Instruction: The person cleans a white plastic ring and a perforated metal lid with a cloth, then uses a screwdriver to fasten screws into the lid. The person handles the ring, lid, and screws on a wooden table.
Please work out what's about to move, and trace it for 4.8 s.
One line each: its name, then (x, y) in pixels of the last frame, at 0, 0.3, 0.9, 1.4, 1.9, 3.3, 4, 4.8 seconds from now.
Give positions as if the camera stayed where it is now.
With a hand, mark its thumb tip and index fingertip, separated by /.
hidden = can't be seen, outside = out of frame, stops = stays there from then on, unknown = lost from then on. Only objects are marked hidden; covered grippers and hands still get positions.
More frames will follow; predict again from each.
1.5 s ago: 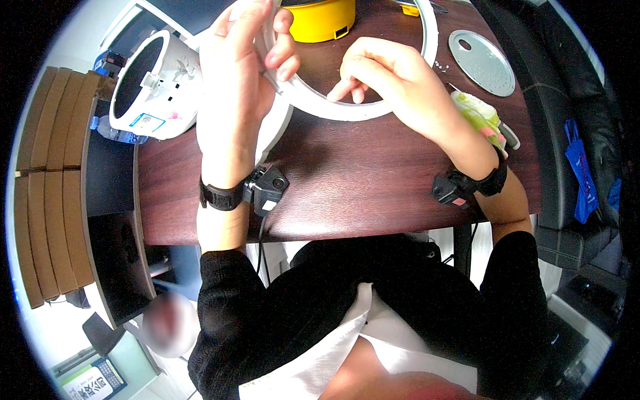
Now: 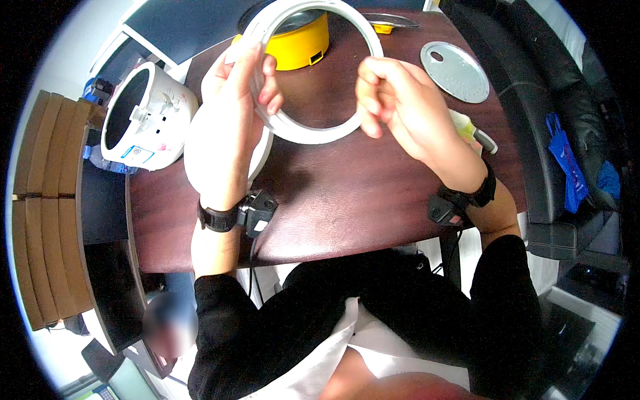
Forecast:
white plastic ring: (312, 70) (294, 59) (297, 65) (300, 103) (302, 114) (293, 113) (333, 129) (320, 119)
left hand: (254, 44)/(268, 47) (222, 41)/(238, 41) (218, 47)/(235, 47) (221, 89)/(235, 87) (230, 101)/(245, 95) (238, 104)/(257, 100) (230, 106)/(262, 91) (225, 105)/(252, 89)
right hand: (369, 60)/(370, 87) (415, 95)/(406, 107) (416, 82)/(410, 100) (437, 76)/(438, 100) (451, 72)/(443, 96) (550, 108)/(552, 103) (407, 65)/(399, 93) (394, 79)/(390, 92)

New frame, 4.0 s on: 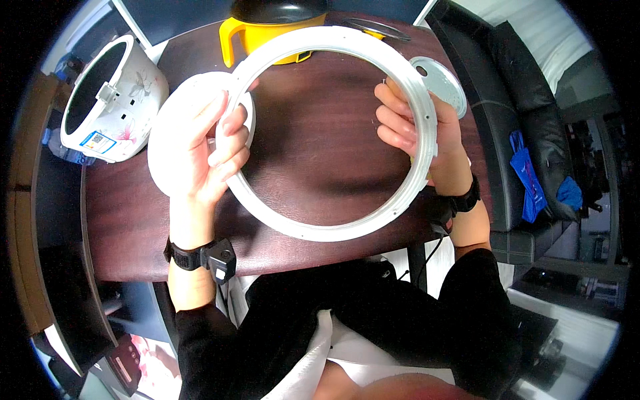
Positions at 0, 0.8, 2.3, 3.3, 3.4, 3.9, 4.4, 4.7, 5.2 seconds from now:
white plastic ring: (326, 133) (312, 121) (357, 127) (287, 93) (289, 98) (311, 105) (294, 96) (298, 99) (300, 98)
left hand: (216, 93)/(252, 81) (208, 91)/(240, 77) (291, 207)/(328, 167) (251, 139)/(261, 114) (267, 145)/(271, 119) (293, 184)/(283, 149) (270, 170)/(266, 147) (271, 175)/(270, 156) (273, 174)/(272, 159)
right hand: (419, 80)/(409, 107) (387, 89)/(381, 102) (400, 89)/(416, 70) (371, 102)/(373, 94) (358, 108)/(367, 113) (335, 116)/(346, 132) (324, 104)/(331, 117) (320, 101)/(332, 119) (318, 101)/(323, 115)

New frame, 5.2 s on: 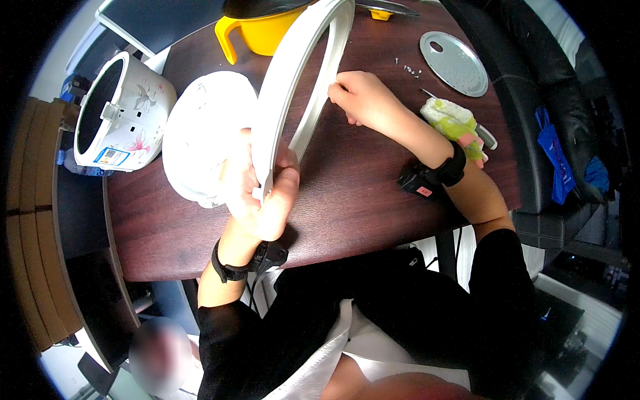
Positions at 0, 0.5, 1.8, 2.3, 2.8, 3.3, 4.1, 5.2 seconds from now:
white plastic ring: (302, 90) (280, 89) (221, 85) (234, 82) (200, 83) (213, 81) (247, 89) (255, 92)
left hand: (283, 172)/(280, 156) (265, 168)/(256, 148) (158, 149)/(157, 128) (163, 144)/(165, 122) (140, 150)/(141, 131) (148, 147)/(150, 125) (175, 141)/(181, 118) (187, 135)/(195, 115)
right hand: (329, 88)/(336, 102) (342, 93)/(353, 104) (542, 27)/(529, 21) (333, 78)/(332, 102) (406, 30)/(401, 42) (577, 70)/(571, 69) (325, 116)/(318, 111) (472, 2)/(452, 1)

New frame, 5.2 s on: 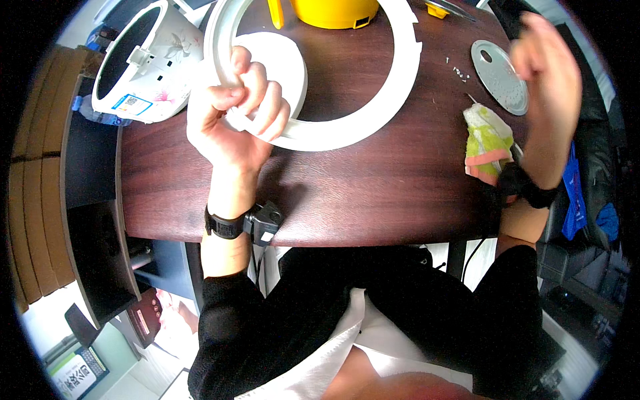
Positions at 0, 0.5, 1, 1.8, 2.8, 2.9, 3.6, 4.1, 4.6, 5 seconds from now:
white plastic ring: (312, 57) (309, 52) (303, 53) (283, 43) (284, 43) (286, 44) (303, 52) (320, 58) (330, 63) (329, 65)
yellow-green and white cloth: (488, 143) (488, 143) (488, 143) (488, 143) (477, 139) (479, 142) (419, 73) (438, 166) stops
left hand: (227, 88)/(239, 69) (224, 91)/(236, 71) (212, 94)/(223, 72) (194, 95)/(202, 72) (210, 88)/(216, 71) (213, 87)/(218, 68) (245, 87)/(246, 68) (255, 87)/(261, 69) (261, 84)/(270, 67) (261, 88)/(272, 69)

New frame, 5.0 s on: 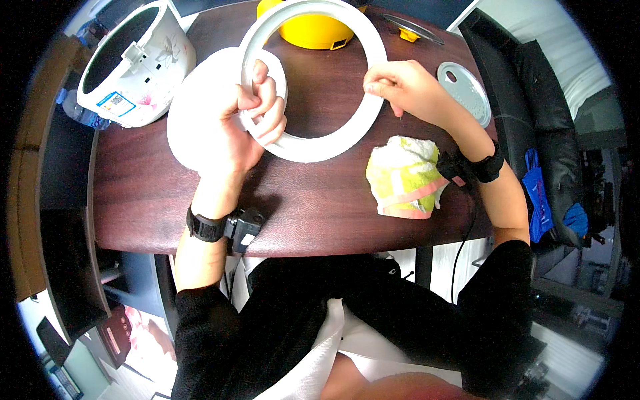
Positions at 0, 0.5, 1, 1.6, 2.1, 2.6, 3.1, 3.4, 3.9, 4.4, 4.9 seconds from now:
white plastic ring: (313, 80) (307, 77) (307, 73) (309, 80) (310, 91) (308, 95) (310, 96) (311, 98) (307, 95) stops
left hand: (250, 97)/(261, 80) (244, 96)/(255, 78) (241, 90)/(249, 75) (247, 92)/(259, 76) (266, 103)/(281, 86) (274, 105)/(287, 89) (276, 104)/(288, 90) (278, 105)/(290, 91) (277, 98)/(288, 90) stops
right hand: (367, 88)/(371, 91) (498, 82)/(491, 85) (547, 173)/(555, 169) (473, 101)/(469, 90) (367, 88)/(372, 83) (360, 84)/(364, 86) (381, 92)/(380, 83) (362, 97)/(362, 90) (383, 76)/(387, 80) (533, 89)/(532, 103) (549, 149)/(548, 159)

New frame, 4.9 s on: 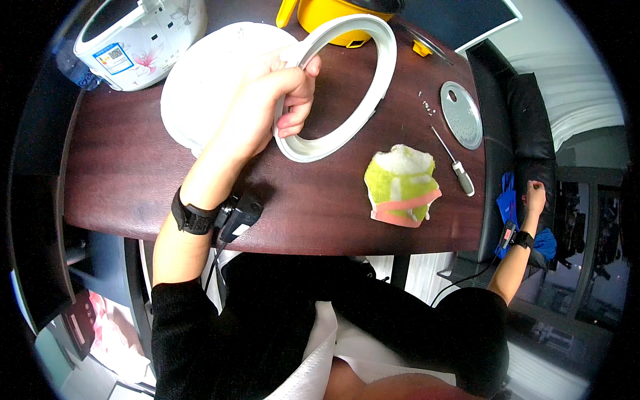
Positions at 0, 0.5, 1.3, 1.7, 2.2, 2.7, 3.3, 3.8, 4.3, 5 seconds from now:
white plastic ring: (335, 87) (337, 86) (338, 64) (334, 53) (345, 29) (303, 38) (286, 38) (277, 37) (317, 30) (331, 72)
yellow-green and white cloth: (402, 186) (402, 186) (408, 134) (396, 124) (385, 112) (400, 109) (345, 137) (300, 146) (286, 134) (356, 14)
left hand: (306, 82)/(317, 76) (302, 79)/(319, 74) (265, 62)/(298, 44) (234, 54)/(272, 32) (279, 48)/(306, 41) (220, 30)/(235, 54) (193, 29)/(218, 59) (197, 26)/(234, 56) (229, 20)/(289, 51) (320, 64)/(303, 83)
right hand: (531, 177)/(529, 186) (490, 157)/(497, 148) (417, 130)/(422, 111) (403, 94)/(386, 91) (397, 82)/(381, 80) (393, 99)/(404, 77) (340, 128)/(344, 100) (301, 141)/(304, 121) (278, 126)/(280, 98) outside

